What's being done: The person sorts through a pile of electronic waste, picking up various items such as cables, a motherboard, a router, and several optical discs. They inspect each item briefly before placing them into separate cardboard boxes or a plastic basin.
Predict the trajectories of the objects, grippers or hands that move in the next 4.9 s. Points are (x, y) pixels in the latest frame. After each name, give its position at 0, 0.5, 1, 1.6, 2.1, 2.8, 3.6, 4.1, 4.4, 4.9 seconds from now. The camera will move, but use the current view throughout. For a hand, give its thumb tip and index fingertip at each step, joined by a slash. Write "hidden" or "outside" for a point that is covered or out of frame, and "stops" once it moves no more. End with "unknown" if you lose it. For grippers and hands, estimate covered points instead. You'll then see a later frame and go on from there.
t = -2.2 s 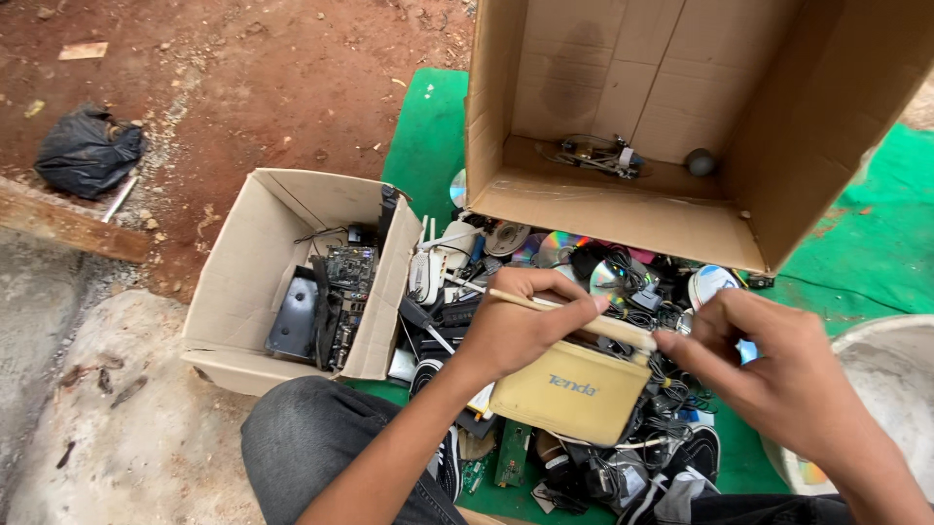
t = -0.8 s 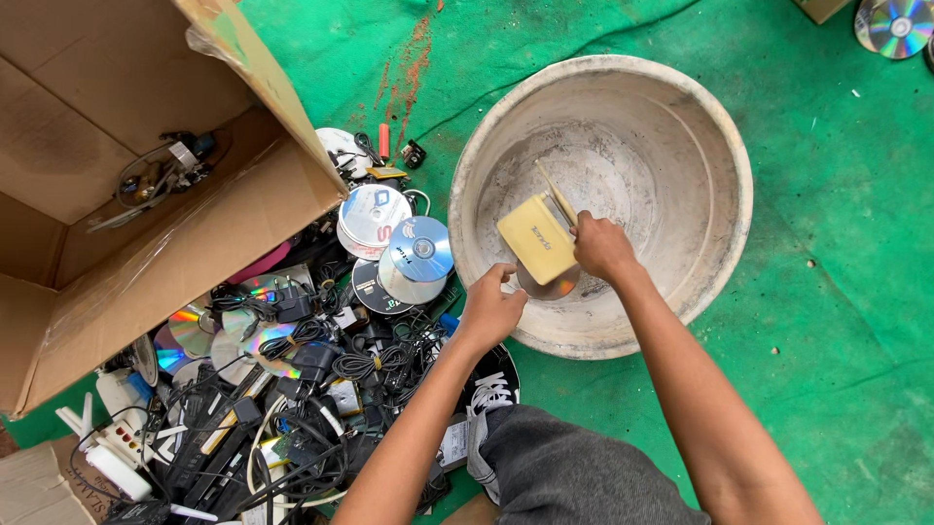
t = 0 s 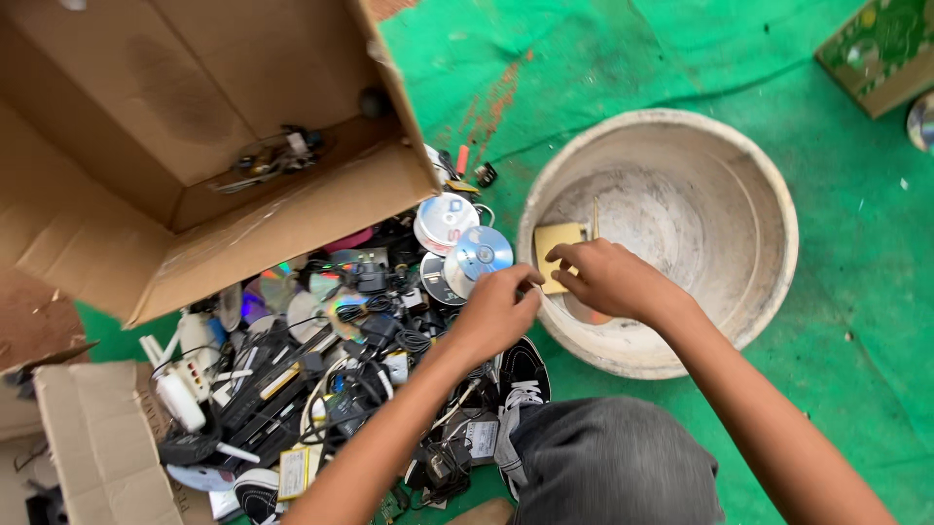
shiny blue disc with black lettering: (483, 252) (483, 252) (483, 252) (483, 252) (471, 259) (431, 259) (197, 438) (201, 432) stops
left hand: (535, 291)/(546, 284) (160, 520)/(195, 498) (178, 504)/(194, 490) (218, 498)/(222, 472) (297, 470)/(301, 436) (280, 452)/(277, 458) outside/(102, 424) outside/(103, 411) outside/(106, 410) (189, 520)/(116, 418)
right hand: (564, 273)/(554, 264) (266, 469)/(290, 444) (282, 408)/(289, 395) (404, 271)/(415, 270) (440, 255)/(475, 217) (388, 272)/(440, 237) (97, 516)/(154, 383) (142, 463)/(153, 357) (165, 450)/(148, 372) (180, 415)/(175, 370)

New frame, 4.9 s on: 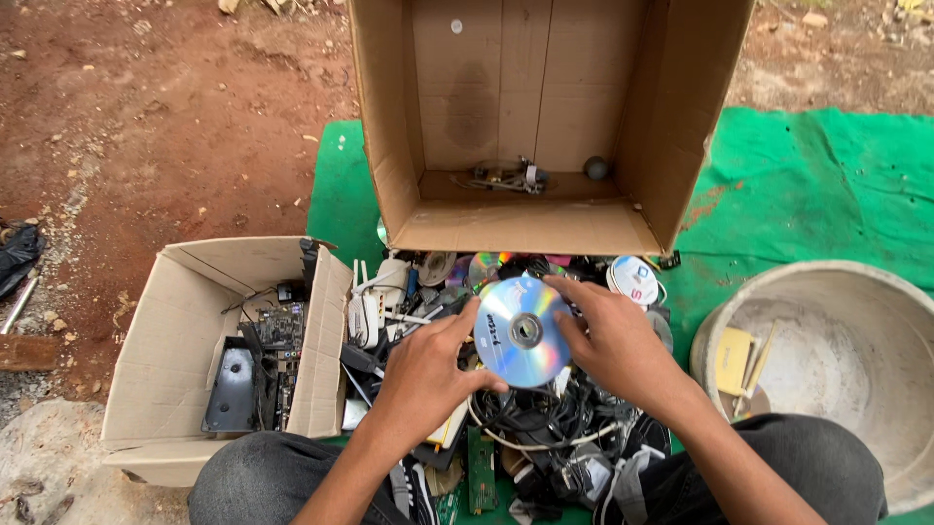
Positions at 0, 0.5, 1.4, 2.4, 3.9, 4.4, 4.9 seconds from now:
shiny blue disc with black lettering: (524, 331) (538, 309) (543, 267) (774, 417) hidden (765, 415) (765, 415)
white Titanium disc: (533, 291) (533, 291) (533, 291) (533, 291) (533, 291) (526, 285) (502, 283)
left hand: (505, 389)/(477, 295) (514, 368)/(480, 280) (507, 328)/(496, 278) (736, 396)/(741, 394) (511, 306)/(518, 310) (518, 275)/(520, 278) (478, 283)/(481, 274)
right hand: (557, 311)/(544, 281) (598, 286)/(574, 253) (600, 285)/(577, 250) (818, 422)/(807, 415) (557, 340)/(555, 340) (551, 386)/(543, 368) (559, 361)/(549, 343)

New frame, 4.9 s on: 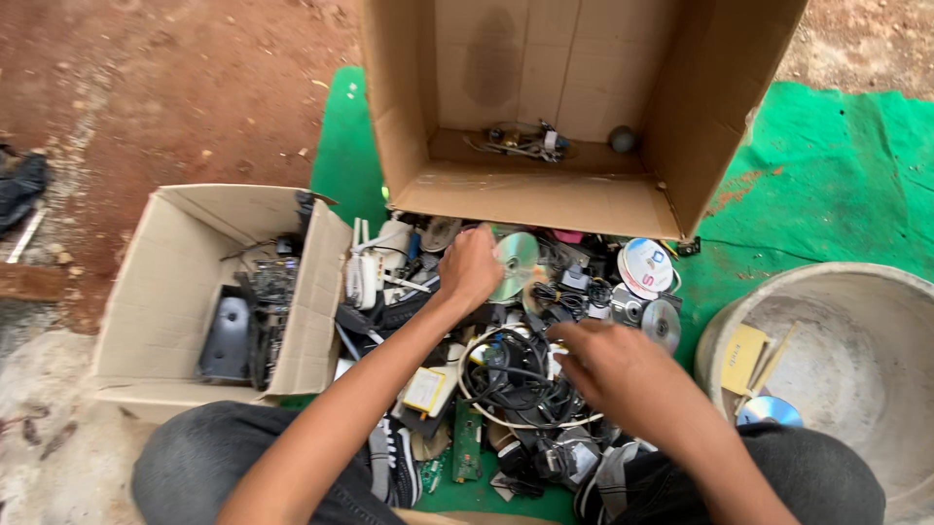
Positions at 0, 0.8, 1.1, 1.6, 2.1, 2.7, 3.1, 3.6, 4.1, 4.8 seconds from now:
white Titanium disc: (511, 265) (519, 321) (508, 319) (728, 293) (797, 391) (777, 419) stops
left hand: (484, 264)/(489, 255) (446, 356)/(465, 352) (440, 340)/(458, 337) (665, 283)/(704, 271) (775, 381)/(762, 351) (748, 375)/(748, 377) (742, 336)/(746, 340) (460, 321)/(454, 326) (490, 335)/(477, 341) (502, 394)/(515, 372)
right hand: (560, 360)/(552, 339) (582, 318)/(575, 281) (568, 316)/(567, 290) (784, 300)/(788, 272) (842, 397)/(844, 383) (812, 445)/(811, 433) (837, 338)/(808, 331) (617, 339)/(619, 351) (667, 311)/(669, 315) (624, 272)/(655, 264)

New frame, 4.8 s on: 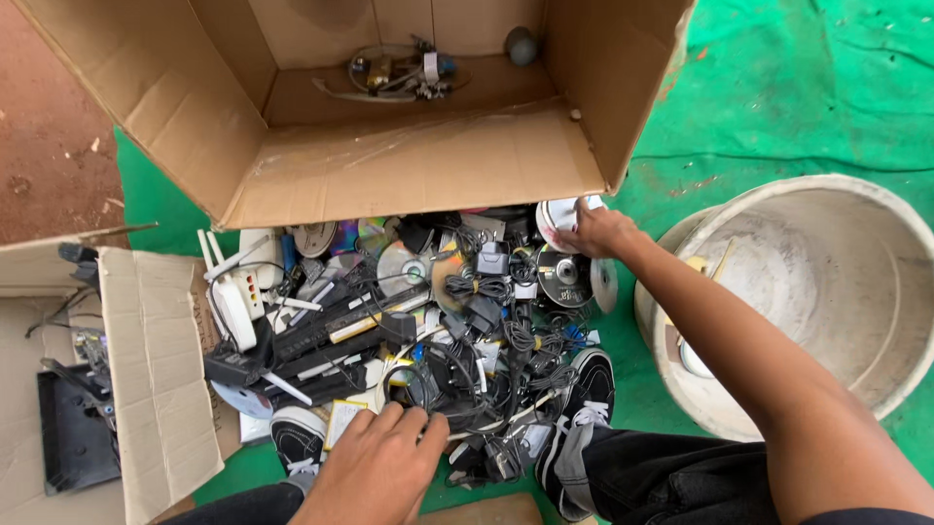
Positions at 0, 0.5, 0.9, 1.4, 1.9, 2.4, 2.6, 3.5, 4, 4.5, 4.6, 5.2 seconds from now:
Gigabyte driver disc: (566, 219) (555, 223) (507, 300) outside outside outside outside outside outside (477, 516) (558, 494) (754, 332)
left hand: (426, 460)/(437, 425) (410, 448)/(429, 413) (423, 465)/(425, 398) outside outside/(322, 522) outside/(261, 464) outside/(257, 445) outside outside (387, 495)/(404, 397) (459, 450)/(477, 370) (702, 367)/(696, 327)
right hand: (549, 232)/(582, 210) (533, 258)/(554, 211) (495, 357)/(517, 279) outside/(418, 514) outside/(399, 466) outside outside outside outside/(424, 481) outside/(548, 403) (675, 510)/(634, 408) (777, 330)/(780, 306)

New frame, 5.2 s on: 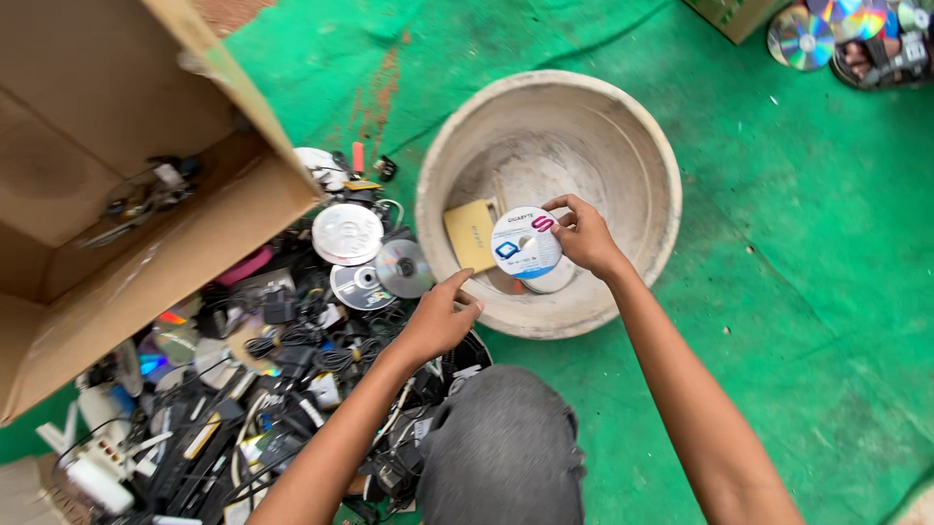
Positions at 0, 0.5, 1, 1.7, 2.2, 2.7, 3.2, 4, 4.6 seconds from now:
Gigabyte driver disc: (527, 242) (548, 262) (544, 261) stops
silver disc with red lettering: (404, 267) (404, 267) (404, 267) (404, 267) (404, 267) (399, 275) (314, 363) outside outside
left hand: (474, 301)/(467, 268) (478, 321)/(488, 311) (237, 465)/(270, 434) (213, 447)/(248, 427) (393, 304)/(401, 284) (408, 300)/(411, 277) (356, 411)/(313, 368) outside outside
right hand: (555, 227)/(546, 207) (568, 261)/(573, 245) (310, 363)/(317, 344) outside (326, 451)/(304, 419) (304, 451)/(284, 431) (286, 450)/(267, 415) outside/(56, 501) outside

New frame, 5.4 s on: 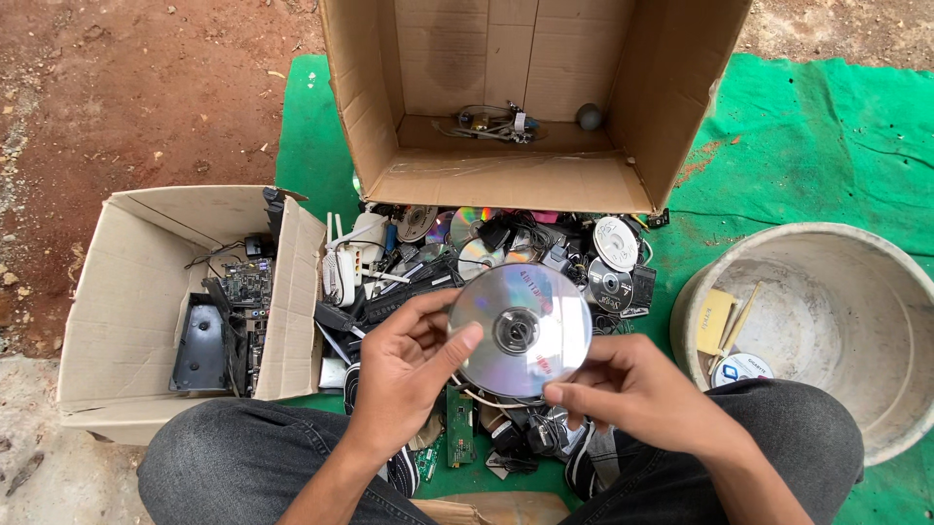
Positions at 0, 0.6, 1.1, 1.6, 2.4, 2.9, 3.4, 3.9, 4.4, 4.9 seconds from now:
silver disc with red lettering: (518, 330) (513, 347) (512, 344) (488, 325) (668, 322) outside (783, 363) (742, 382) hidden hidden
left hand: (476, 339)/(467, 294) (472, 335)/(472, 293) (461, 350)/(450, 294) (431, 332)/(414, 278) (583, 320)/(563, 257) (873, 309)/(861, 257) (743, 372)/(736, 346) (732, 386)/(727, 383) (717, 292)/(718, 287) (492, 303)/(480, 305)
right hand: (546, 397)/(554, 401) (554, 409)/(562, 421) (573, 394)/(578, 418) (586, 418)/(555, 434) (722, 409)/(697, 424) (927, 396)/(894, 394) (795, 385)/(803, 367) (756, 387)/(767, 380) (762, 290)/(745, 275) (549, 307)/(547, 299)

